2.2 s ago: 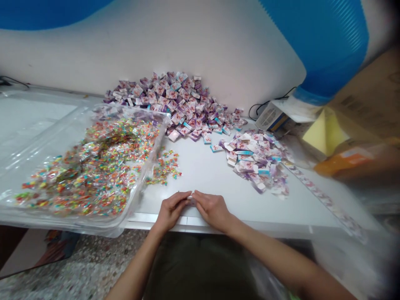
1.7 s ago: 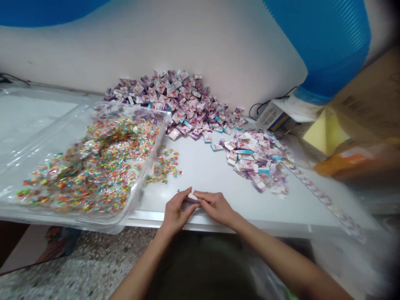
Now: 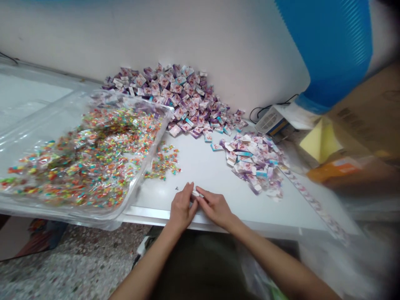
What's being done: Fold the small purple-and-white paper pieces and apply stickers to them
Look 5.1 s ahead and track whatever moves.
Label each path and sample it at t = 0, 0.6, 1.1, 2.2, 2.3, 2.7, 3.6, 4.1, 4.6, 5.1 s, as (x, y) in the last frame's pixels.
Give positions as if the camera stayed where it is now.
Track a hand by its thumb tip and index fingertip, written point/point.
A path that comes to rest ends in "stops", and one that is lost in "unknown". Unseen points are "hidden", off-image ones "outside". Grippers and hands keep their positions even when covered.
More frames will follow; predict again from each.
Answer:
colorful nail sticker strip: (311, 199) (311, 199) (311, 199) (308, 195) (308, 194) (308, 193) (218, 212) (208, 214) (207, 210) (210, 204)
left hand: (195, 200)/(193, 183) (195, 198)/(194, 183) (194, 199)/(193, 183) (196, 196)/(192, 184) (196, 196)/(192, 186) (195, 195)/(192, 187) (222, 182)/(220, 179) (219, 193)/(212, 201) (217, 200)/(213, 201) (216, 201)/(216, 199)
right hand: (199, 200)/(194, 189) (199, 197)/(195, 191) (199, 203)/(193, 192) (283, 152)/(288, 145) (294, 172)/(300, 169) (304, 195)/(306, 195) (226, 188)/(222, 182) (221, 187)/(218, 190) (215, 188)/(214, 191) (213, 195)/(212, 196)

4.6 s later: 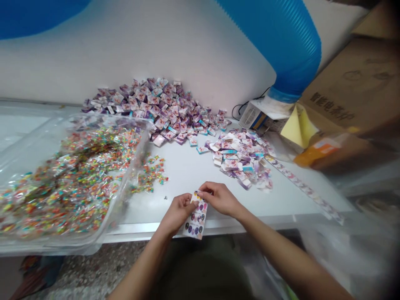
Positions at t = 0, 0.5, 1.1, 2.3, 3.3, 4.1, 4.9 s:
colorful nail sticker strip: (196, 216) (199, 210) (201, 205) (219, 183) hidden hidden hidden
small purple-and-white paper box: hidden hidden hidden (202, 165) (167, 195) (176, 190) (185, 195)
tiny colorful wrapped trinket: hidden hidden hidden hidden (163, 181) (173, 181) (186, 188)
left hand: (202, 204)/(199, 206) (200, 205)/(201, 204) (200, 207)/(202, 196) (196, 172)/(197, 165) (165, 207)/(166, 195) (172, 202)/(173, 190) (184, 201)/(184, 188)
right hand: (200, 193)/(200, 195) (198, 200)/(198, 201) (200, 199)/(200, 200) (227, 180)/(224, 183) (169, 196)/(173, 194) (180, 178)/(178, 182) (191, 189)/(194, 193)

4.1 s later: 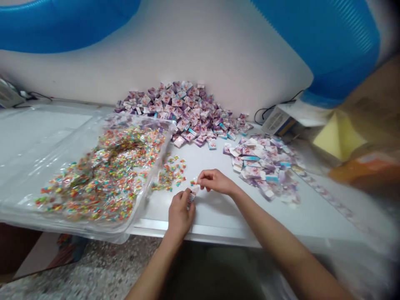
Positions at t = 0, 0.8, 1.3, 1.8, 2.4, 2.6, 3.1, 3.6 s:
small purple-and-white paper box: (194, 191) (203, 198) (204, 198) (204, 206) (206, 200) stops
tiny colorful wrapped trinket: (193, 182) (206, 191) hidden hidden hidden hidden hidden hidden
left hand: (190, 203)/(192, 191) (202, 203)/(203, 191) (206, 207)/(204, 195) (206, 204)/(201, 203) (207, 199)/(204, 197) (207, 199)/(205, 196) (207, 200)/(205, 197) (206, 204)/(206, 198)
right hand: (199, 180)/(198, 184) (211, 192)/(213, 196) (209, 197)/(211, 202) (208, 204)/(207, 207) (210, 200)/(204, 200) (211, 198)/(204, 200) (211, 207)/(205, 202) (211, 202)/(208, 201)

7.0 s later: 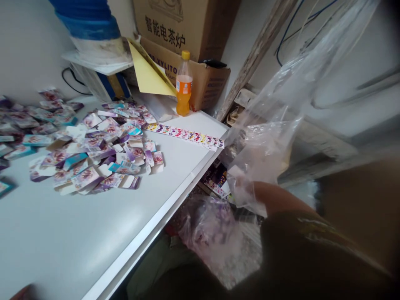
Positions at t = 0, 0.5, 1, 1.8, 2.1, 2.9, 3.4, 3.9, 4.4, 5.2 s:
flat purple-and-white box blanks: hidden hidden (167, 206) outside outside outside (60, 299) (90, 298) outside outside
large clear plastic bag: hidden hidden outside outside outside outside (262, 159) (284, 192) (284, 192) (240, 197)

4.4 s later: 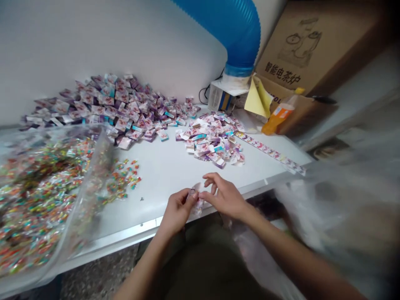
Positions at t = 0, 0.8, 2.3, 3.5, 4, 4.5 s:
flat purple-and-white box blanks: (198, 198) (202, 196) (212, 209) (221, 200) (225, 209) (226, 200)
large clear plastic bag: (338, 200) (355, 191) outside outside outside hidden
left hand: (201, 194)/(201, 200) (205, 189)/(206, 193) (214, 208)/(210, 217) (227, 195)/(221, 196) (231, 203)/(228, 207) (225, 195)/(226, 199)
right hand: (199, 195)/(201, 185) (319, 182)/(318, 186) (214, 205)/(218, 211) (310, 180)/(308, 183) (229, 196)/(228, 199) unknown

